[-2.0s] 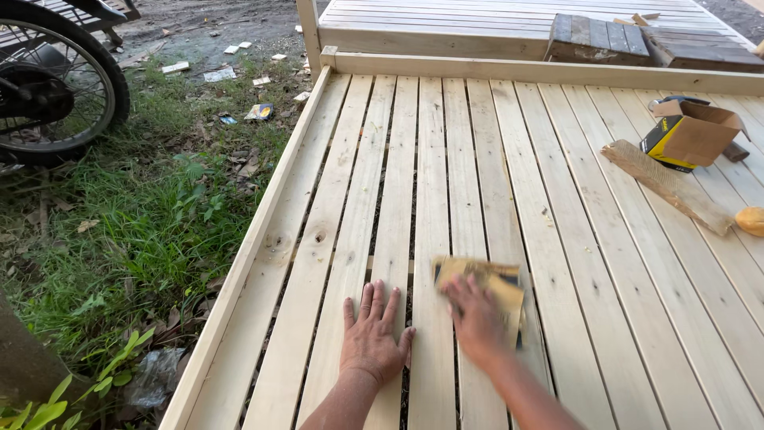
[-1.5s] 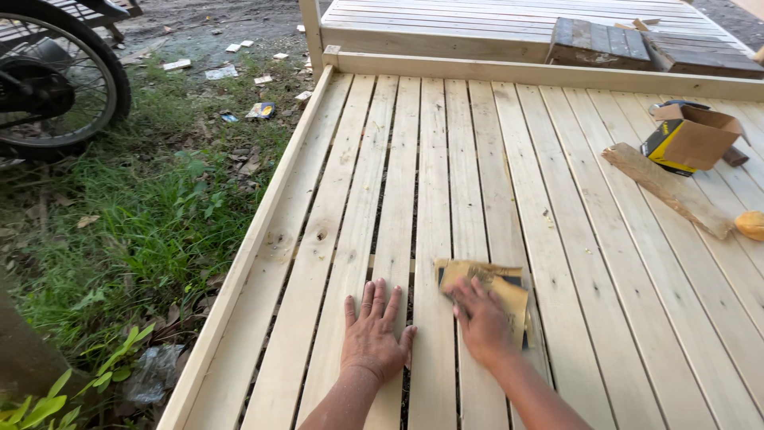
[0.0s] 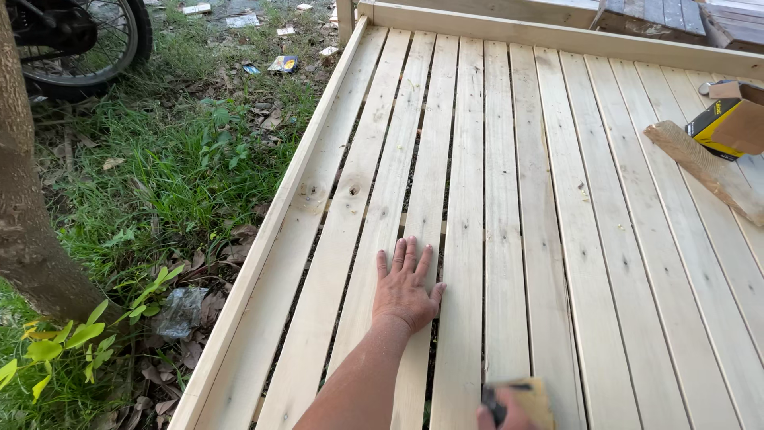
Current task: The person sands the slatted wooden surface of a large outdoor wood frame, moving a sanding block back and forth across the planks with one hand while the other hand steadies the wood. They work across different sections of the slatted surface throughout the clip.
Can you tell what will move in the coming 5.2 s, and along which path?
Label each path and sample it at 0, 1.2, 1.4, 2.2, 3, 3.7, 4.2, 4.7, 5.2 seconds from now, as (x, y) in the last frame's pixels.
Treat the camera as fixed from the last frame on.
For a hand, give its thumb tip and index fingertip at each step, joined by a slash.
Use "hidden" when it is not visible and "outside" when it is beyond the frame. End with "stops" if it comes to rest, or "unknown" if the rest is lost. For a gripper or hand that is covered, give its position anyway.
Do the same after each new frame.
folded tan and black sandpaper: (521, 406) (510, 408) (506, 404) (505, 403) (509, 340) (506, 283) (554, 362) (495, 367) (493, 284)
left hand: (441, 283)/(428, 245) (442, 284)/(429, 245) (442, 284)/(428, 245) (440, 285)/(426, 245) (438, 287)/(425, 247) (438, 288)/(423, 246) (438, 288)/(424, 249) (439, 287)/(423, 248) (358, 261)/(346, 226)
right hand: (477, 393)/(490, 373) (487, 378)/(495, 373) (487, 362)/(501, 355) (486, 369)/(495, 363) (478, 315)/(492, 306) (476, 303)/(477, 269) (509, 352)/(521, 327) (448, 377)/(453, 368) (457, 297)/(459, 271)

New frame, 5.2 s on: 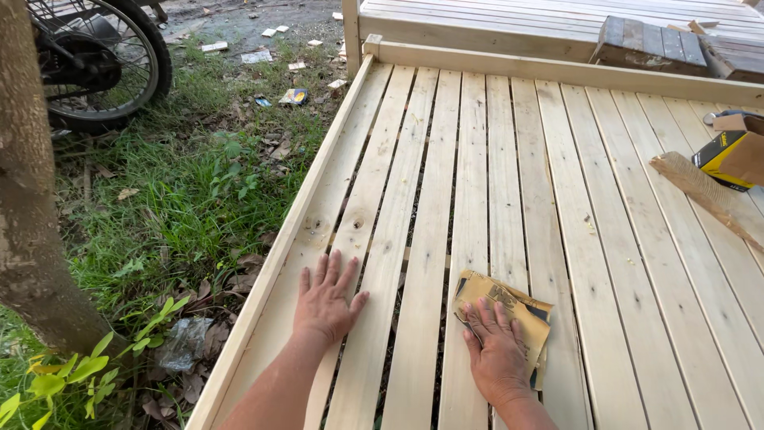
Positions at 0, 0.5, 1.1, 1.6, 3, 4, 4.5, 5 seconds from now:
folded tan and black sandpaper: (503, 318) (490, 305) (459, 307) (523, 358) (486, 256) (493, 294) (442, 325) (401, 331)
left hand: (364, 293)/(353, 257) (351, 285)/(324, 251) (346, 307)/(324, 271) (367, 316)/(352, 272) (409, 291)/(379, 271) (448, 261)/(426, 232) (404, 234)/(396, 223) (394, 214)/(391, 202)
right hand: (466, 331)/(467, 303) (458, 321)/(457, 295) (438, 338)/(428, 313) (481, 360)/(491, 340) (457, 272)/(456, 254) (450, 295)/(446, 270) (414, 331)/(401, 315) (374, 346)/(366, 314)

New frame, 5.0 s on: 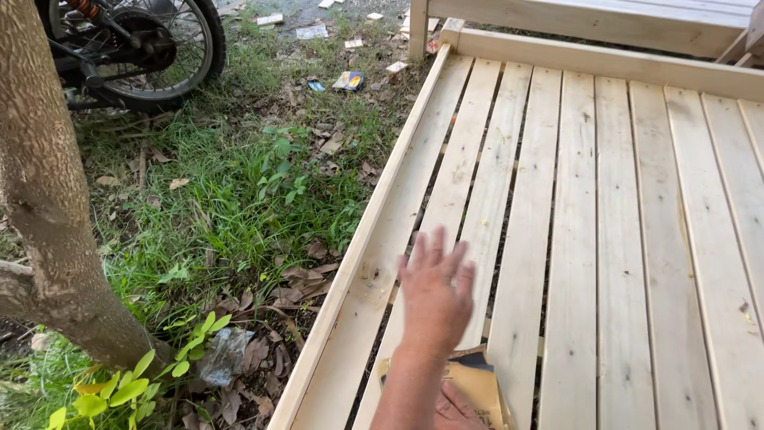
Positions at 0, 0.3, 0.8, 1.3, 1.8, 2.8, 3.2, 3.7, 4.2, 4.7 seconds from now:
folded tan and black sandpaper: (460, 388) (448, 275) (419, 274) (405, 300) (393, 361) (396, 360) (440, 249) (436, 246) (442, 265) (438, 296)
left hand: (472, 266)/(466, 245) (479, 271)/(479, 253) (508, 280)/(507, 262) (511, 279)/(510, 261) (514, 275)/(513, 258) (510, 276)/(511, 260) (502, 272)/(503, 257) (499, 271)/(501, 256) (510, 270)/(509, 255) (513, 266)/(513, 251)
right hand: (426, 398)/(421, 364) (417, 296)/(420, 264) (397, 302)/(383, 284) (393, 328)/(359, 316) (385, 402)/(349, 380) (385, 362)/(358, 341) (403, 277)/(393, 255) (407, 268)/(392, 248) (422, 285)/(409, 265) (423, 328)/(420, 299)

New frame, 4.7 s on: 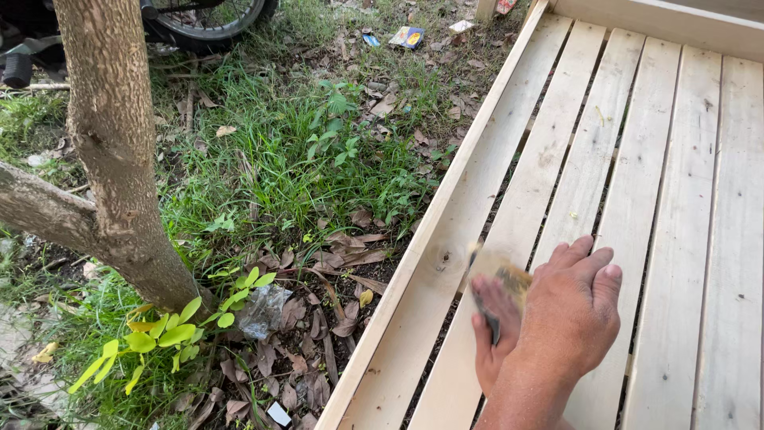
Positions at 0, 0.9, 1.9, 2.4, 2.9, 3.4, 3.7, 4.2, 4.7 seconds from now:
folded tan and black sandpaper: (499, 287) (425, 277) (404, 310) (392, 330) (387, 358) (392, 356) (454, 234) (453, 236) (464, 220)
left hand: (612, 271)/(608, 253) (601, 265)/(595, 252) (600, 260)/(596, 255) (587, 255)/(585, 249) (582, 252)/(580, 249) (587, 252)/(587, 251) (573, 244)/(578, 246) (552, 237)/(554, 232) (559, 240)/(563, 235)
right hand: (478, 317)/(478, 286) (400, 311)/(383, 286) (378, 341)/(356, 324) (379, 359)/(345, 344) (372, 399)/(341, 379) (373, 403)/(344, 373) (418, 260)/(409, 234) (418, 264)/(410, 241) (432, 239)/(430, 212)

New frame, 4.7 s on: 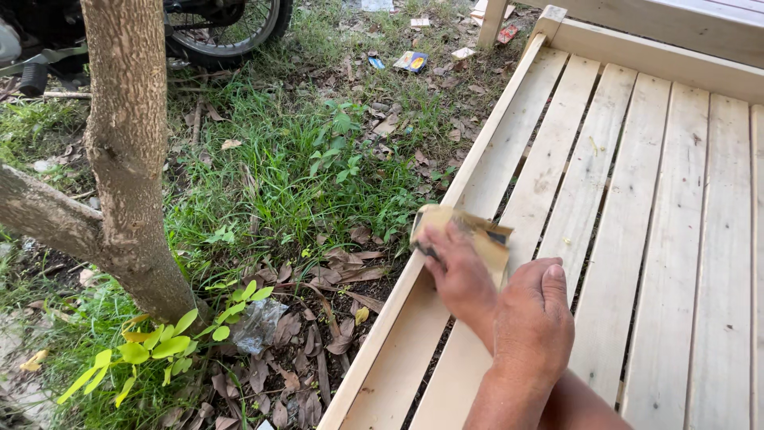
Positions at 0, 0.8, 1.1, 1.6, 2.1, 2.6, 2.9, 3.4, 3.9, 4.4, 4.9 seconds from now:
folded tan and black sandpaper: (461, 242) (450, 340) (489, 256) (480, 274) (459, 322) (458, 334) (539, 266) (558, 314) (416, 294) (386, 326) (387, 343)
left hand: (552, 266)/(556, 261) (567, 276)/(572, 275) (557, 272)/(560, 270) (563, 276)/(567, 278) (569, 279)/(573, 284) (571, 276)/(567, 272) (533, 255)/(494, 222) (556, 292)/(549, 269) (447, 306)/(454, 298) (418, 331)/(419, 328) (416, 355)/(423, 348)
right hand: (429, 260)/(428, 233) (437, 359)/(418, 334) (456, 280)/(445, 260) (462, 308)/(446, 291) (437, 352)/(424, 331) (454, 340)/(444, 320) (534, 277)/(525, 271) (604, 292)/(592, 273) (536, 350)/(554, 321) stops

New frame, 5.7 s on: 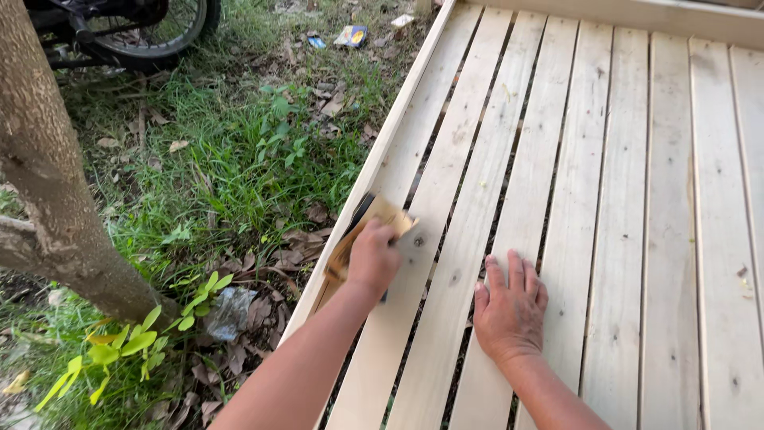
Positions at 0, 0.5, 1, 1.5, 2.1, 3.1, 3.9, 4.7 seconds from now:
folded tan and black sandpaper: (368, 241) (371, 232) (368, 236) (344, 281) (359, 243) (392, 264) (413, 196) (419, 189)
left hand: (389, 245)/(393, 242) (392, 232)/(396, 232) (391, 238)/(395, 236) (368, 293)/(374, 285) (382, 252)/(386, 246) (416, 280)/(422, 270) (444, 203)/(439, 193) (446, 198)/(449, 193)
right hand: (481, 287)/(492, 258) (478, 291)/(491, 261) (477, 292)/(490, 262) (475, 288)/(487, 259) (474, 288)/(486, 259) (504, 288)/(518, 258) stops

